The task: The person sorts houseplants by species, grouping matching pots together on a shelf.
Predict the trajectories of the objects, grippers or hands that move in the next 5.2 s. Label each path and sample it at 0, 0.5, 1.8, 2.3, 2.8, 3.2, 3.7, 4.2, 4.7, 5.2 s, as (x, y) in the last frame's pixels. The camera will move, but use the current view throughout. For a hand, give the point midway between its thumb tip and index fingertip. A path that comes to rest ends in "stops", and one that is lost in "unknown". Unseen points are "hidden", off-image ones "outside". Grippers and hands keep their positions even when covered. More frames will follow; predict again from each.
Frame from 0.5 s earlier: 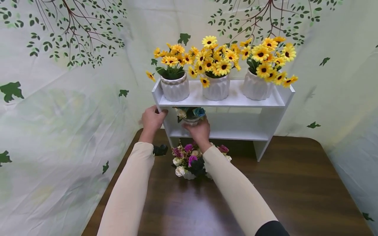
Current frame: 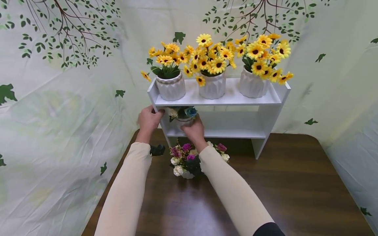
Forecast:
pot of dusty pink and cream roses: (216, 157) (216, 157) (216, 157) (214, 159) (218, 159) (242, 158) (251, 147) (242, 133) (230, 122) (222, 118)
right hand: (182, 119) (183, 121) (214, 166) (204, 164) (208, 164) (232, 162) (241, 152) (233, 139) (223, 130) (213, 123)

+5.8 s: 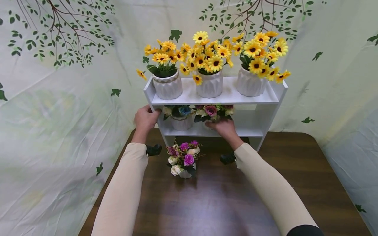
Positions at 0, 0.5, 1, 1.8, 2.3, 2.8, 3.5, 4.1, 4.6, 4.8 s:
pot of magenta and cream roses: (183, 159) (183, 159) (183, 159) (183, 159) (183, 159) (183, 159) (183, 159) (189, 159) (224, 163) (239, 162)
right hand: (205, 125) (203, 119) (204, 115) (223, 145) (196, 166) (185, 164) (180, 164) (183, 165) (219, 169) (233, 169)

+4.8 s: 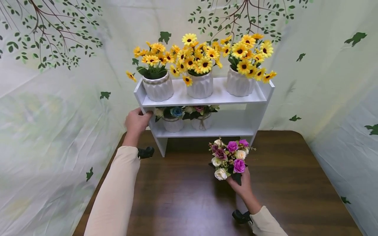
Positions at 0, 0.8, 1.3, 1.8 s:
pot of magenta and cream roses: (230, 161) (245, 133) (240, 120) hidden
right hand: (225, 168) (238, 140) (232, 125) unknown

